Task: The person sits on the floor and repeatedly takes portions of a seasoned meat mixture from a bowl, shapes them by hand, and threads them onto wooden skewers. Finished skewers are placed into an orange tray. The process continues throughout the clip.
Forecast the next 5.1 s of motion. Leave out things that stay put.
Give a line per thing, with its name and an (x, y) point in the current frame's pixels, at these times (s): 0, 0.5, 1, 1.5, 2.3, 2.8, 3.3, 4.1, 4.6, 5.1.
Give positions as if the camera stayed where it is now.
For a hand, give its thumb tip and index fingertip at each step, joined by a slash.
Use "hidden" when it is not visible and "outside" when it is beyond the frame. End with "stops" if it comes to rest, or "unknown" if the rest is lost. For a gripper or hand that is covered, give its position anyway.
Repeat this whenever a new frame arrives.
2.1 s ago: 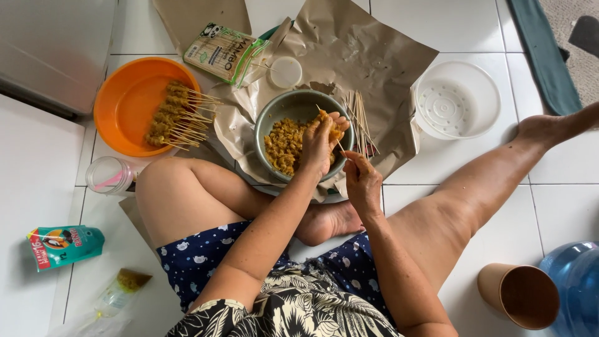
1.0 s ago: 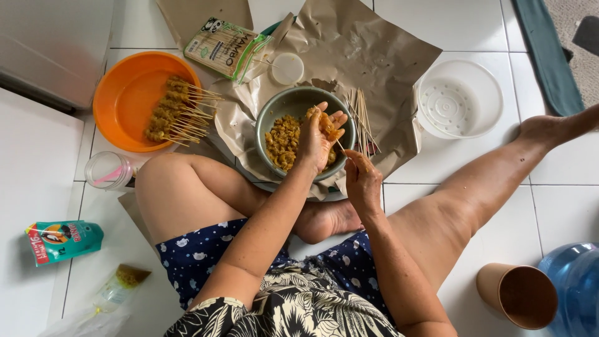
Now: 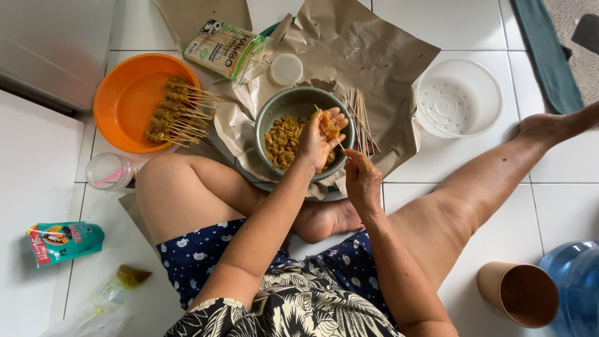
left hand: (319, 110)/(337, 109) (291, 104)/(300, 103) (300, 137)/(301, 133) (302, 138)/(297, 143) (300, 130)/(301, 131) (303, 144)/(307, 141) (311, 145)/(315, 144) (309, 133)/(309, 132) (300, 138)/(301, 136) (296, 134)/(302, 130)

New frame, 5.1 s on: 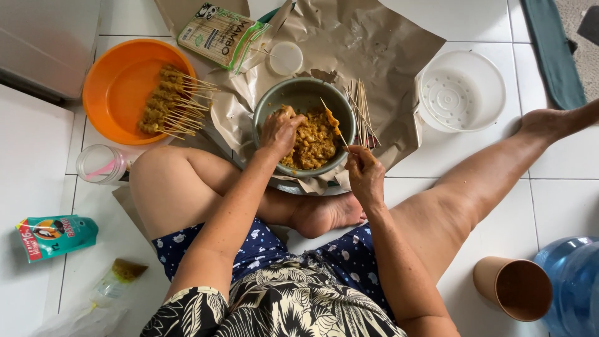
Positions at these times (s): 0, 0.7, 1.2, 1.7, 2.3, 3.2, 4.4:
wooden skewer with seasoned meat: (334, 123) (334, 123) (335, 122) (339, 121) (339, 122) (331, 123) (319, 129)
piece of seasoned meat: hidden hidden hidden hidden (317, 115) (295, 108) (298, 101)
left hand: (294, 125)/(300, 122) (287, 107)/(297, 104) (301, 124)/(307, 124) (327, 130)/(318, 125) (328, 122)/(323, 122) (301, 107)/(302, 105) (299, 104)/(299, 97)

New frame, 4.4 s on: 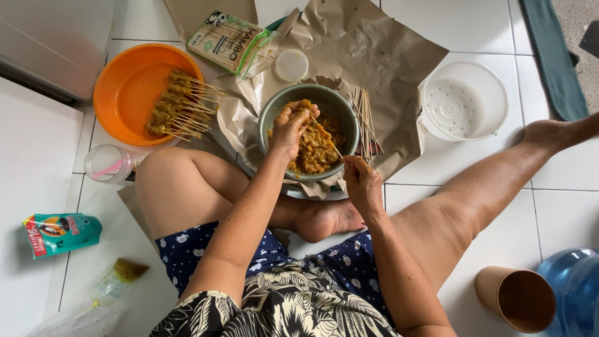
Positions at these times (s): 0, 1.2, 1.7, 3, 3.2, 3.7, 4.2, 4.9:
piece of seasoned meat: (304, 107) (313, 106) (307, 108) (303, 110) (307, 110) (311, 110) (316, 113) (319, 115)
left hand: (306, 110)/(306, 104) (316, 109)/(315, 103) (310, 96)/(310, 103) (299, 102)/(305, 103) (304, 103)/(309, 104) (307, 106)/(312, 106) (311, 108)/(317, 110) (315, 110)/(321, 112)

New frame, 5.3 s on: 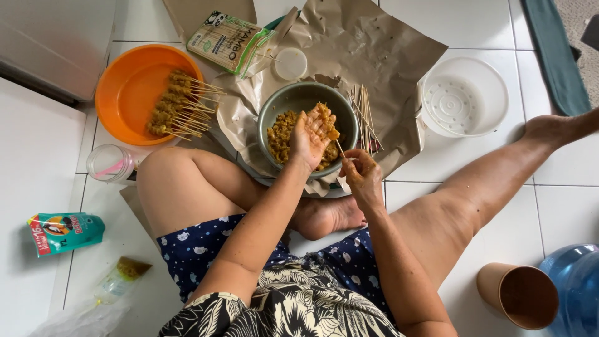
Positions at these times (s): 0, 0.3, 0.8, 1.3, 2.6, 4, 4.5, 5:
left hand: (302, 113)/(320, 108) (307, 108)/(326, 100) (314, 111)/(318, 104) (322, 113)/(330, 105) (329, 120)/(335, 112) (330, 119)/(326, 112) (328, 120)/(331, 109) (334, 132)/(336, 118)

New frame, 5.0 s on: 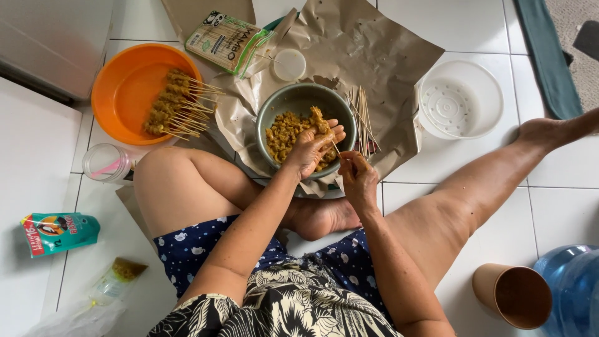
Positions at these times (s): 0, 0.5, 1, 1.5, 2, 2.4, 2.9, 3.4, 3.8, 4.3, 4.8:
wooden skewer with seasoned meat: (327, 132) (327, 133) (324, 135) (321, 135) (319, 137) (319, 136) (318, 138) (317, 141) (312, 141) (298, 139) (239, 116)
left hand: (334, 134)/(336, 119) (328, 126)/(330, 116) (320, 123)/(323, 113) (301, 109)/(314, 107) (307, 112)/(316, 108) (293, 112)/(308, 108) (297, 114)/(312, 111) (302, 116)/(311, 111) (297, 118)/(307, 111) (281, 111)/(296, 105) (161, 86)/(180, 72)
right hand: (344, 160)/(339, 157) (343, 161)/(339, 157) (342, 163)/(338, 159) (340, 164)/(336, 159) (339, 164)/(335, 159) (342, 161)/(337, 156) (341, 162)/(336, 157) (338, 163)/(333, 157) (335, 163)/(331, 157) (321, 161)/(317, 155) (279, 143)/(276, 134)

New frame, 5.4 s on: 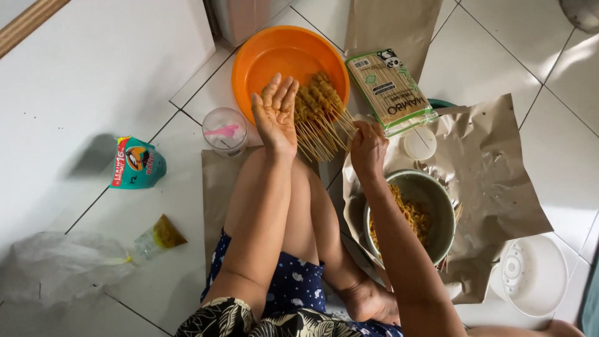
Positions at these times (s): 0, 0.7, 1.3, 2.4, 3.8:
wooden skewer with seasoned meat: (335, 101) (336, 95) (351, 109) stops
left hand: (252, 96)/(277, 75) (258, 94)/(284, 73) (389, 152)/(391, 139) (352, 147)/(352, 142) (379, 227)/(379, 225)
right hand: (359, 132)/(355, 124) (357, 122)/(354, 115) (443, 233)/(442, 224) (439, 257)/(446, 254) (473, 268)/(472, 265)

